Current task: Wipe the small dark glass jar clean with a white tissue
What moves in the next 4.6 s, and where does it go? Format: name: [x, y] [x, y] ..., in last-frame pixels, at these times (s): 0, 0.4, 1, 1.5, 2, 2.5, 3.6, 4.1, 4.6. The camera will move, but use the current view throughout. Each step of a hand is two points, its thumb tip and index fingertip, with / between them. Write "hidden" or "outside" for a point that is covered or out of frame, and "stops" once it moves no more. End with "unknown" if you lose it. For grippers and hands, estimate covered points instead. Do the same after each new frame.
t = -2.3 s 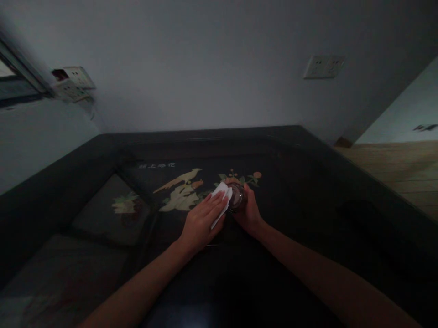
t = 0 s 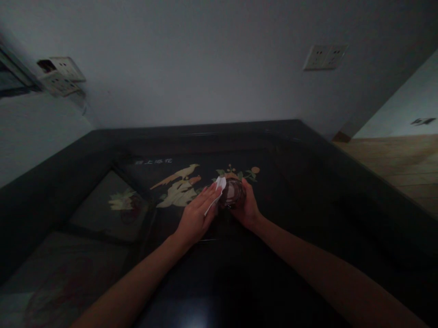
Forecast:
white tissue: [218, 190] [224, 194] [222, 193] [226, 195] [225, 191] [229, 196] [226, 192] [221, 189] [228, 193]
left hand: [213, 206]/[225, 189] [219, 214]/[234, 198] [218, 209]/[230, 192] [222, 216]/[236, 200] [226, 216]/[238, 196] [226, 218]/[240, 203] [222, 215]/[237, 196] [218, 210]/[230, 190] [223, 216]/[238, 197]
right hand: [240, 178]/[227, 182] [244, 176]/[232, 179] [244, 176]/[232, 179] [243, 176]/[231, 181] [235, 182]/[225, 186] [239, 178]/[226, 183] [233, 186]/[224, 186] [232, 186]/[222, 186] unknown

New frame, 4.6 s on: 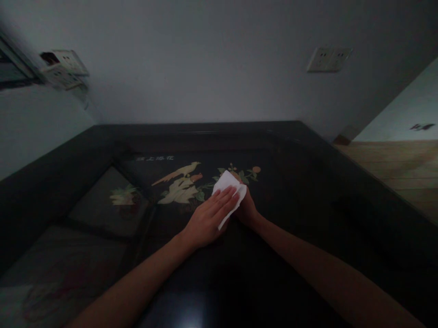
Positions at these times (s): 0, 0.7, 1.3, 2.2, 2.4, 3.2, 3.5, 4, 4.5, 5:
small dark glass jar: [232, 197] [232, 193] [232, 195] [232, 195] [232, 197] [241, 186] [236, 191] [236, 192] [241, 188] [235, 199]
white tissue: [230, 190] [220, 187] [224, 186] [221, 187] [222, 185] [228, 193] [225, 189] [224, 189] [230, 195] [223, 186]
left hand: [225, 213]/[240, 195] [216, 202]/[225, 183] [217, 205]/[229, 185] [217, 205]/[227, 184] [219, 206]/[228, 184] [221, 213]/[237, 195] [218, 207]/[231, 186] [215, 205]/[229, 185] [222, 216]/[238, 199] [222, 209]/[234, 188]

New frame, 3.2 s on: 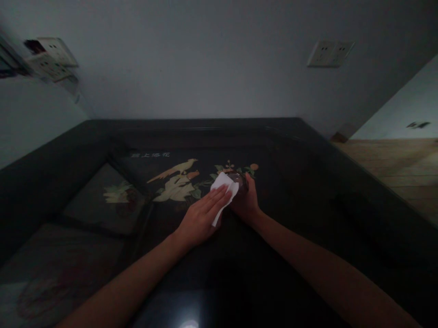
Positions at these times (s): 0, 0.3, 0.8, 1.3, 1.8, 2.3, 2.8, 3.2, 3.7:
small dark glass jar: [239, 184] [233, 189] [233, 189] [238, 186] [232, 197] [234, 188] [234, 188] [233, 188] [233, 194]
left hand: [218, 211]/[234, 193] [214, 205]/[228, 184] [212, 203]/[226, 183] [219, 214]/[235, 197] [219, 207]/[231, 186] [214, 207]/[229, 192] [222, 210]/[230, 186] [216, 205]/[227, 186] [219, 207]/[232, 187]
right hand: [242, 172]/[230, 176] [237, 174]/[225, 178] [239, 174]/[225, 179] [242, 172]/[228, 178] [234, 177]/[221, 178] [240, 173]/[227, 177] unknown

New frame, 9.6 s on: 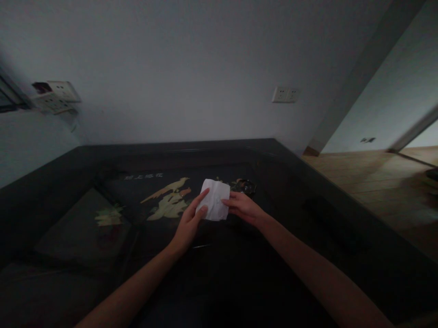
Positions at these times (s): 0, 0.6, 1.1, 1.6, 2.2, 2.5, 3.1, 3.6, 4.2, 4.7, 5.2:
white tissue: [214, 200] [256, 219] [257, 221] [258, 221] [256, 217] stops
left hand: [207, 205]/[207, 189] [241, 229]/[243, 215] [249, 236]/[248, 213] [252, 237]/[248, 212] [236, 224]/[238, 227] [213, 253]/[215, 257] [214, 266]/[210, 269] stops
right hand: [221, 200]/[218, 197] [262, 215]/[261, 198] [259, 221]/[255, 208] [260, 223]/[256, 207] [246, 216]/[247, 227] [214, 240]/[222, 253] [214, 257]/[222, 266] [213, 258]/[221, 265] stops

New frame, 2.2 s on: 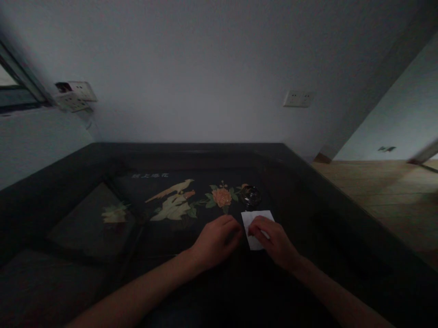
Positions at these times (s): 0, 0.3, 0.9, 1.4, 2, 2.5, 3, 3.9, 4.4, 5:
left hand: [239, 235]/[241, 239] [214, 263]/[215, 268] [213, 277]/[209, 280] stops
right hand: [250, 228]/[251, 239] [215, 252]/[223, 265] [214, 269]/[222, 278] [213, 269]/[221, 277] stops

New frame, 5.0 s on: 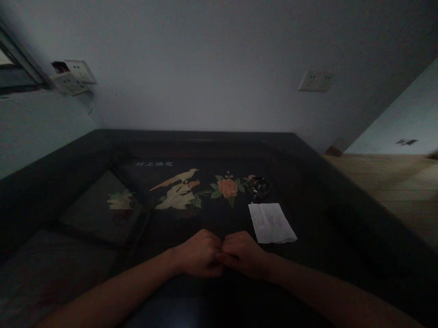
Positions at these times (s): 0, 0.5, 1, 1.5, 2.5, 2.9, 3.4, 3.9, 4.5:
left hand: [219, 265]/[213, 267] [219, 265]/[214, 267] [220, 264]/[214, 266] [220, 264]/[215, 267] [220, 265]/[215, 267] [218, 264]/[215, 266] [220, 259]/[217, 260] [225, 249]/[231, 246] [261, 198]/[254, 175]
right hand: [217, 259]/[225, 265] [218, 258]/[226, 264] [217, 260]/[226, 264] [218, 259]/[226, 264] [218, 258]/[226, 264] [216, 258]/[225, 263] [216, 253]/[225, 258] [240, 244]/[246, 249] [255, 230]/[259, 239]

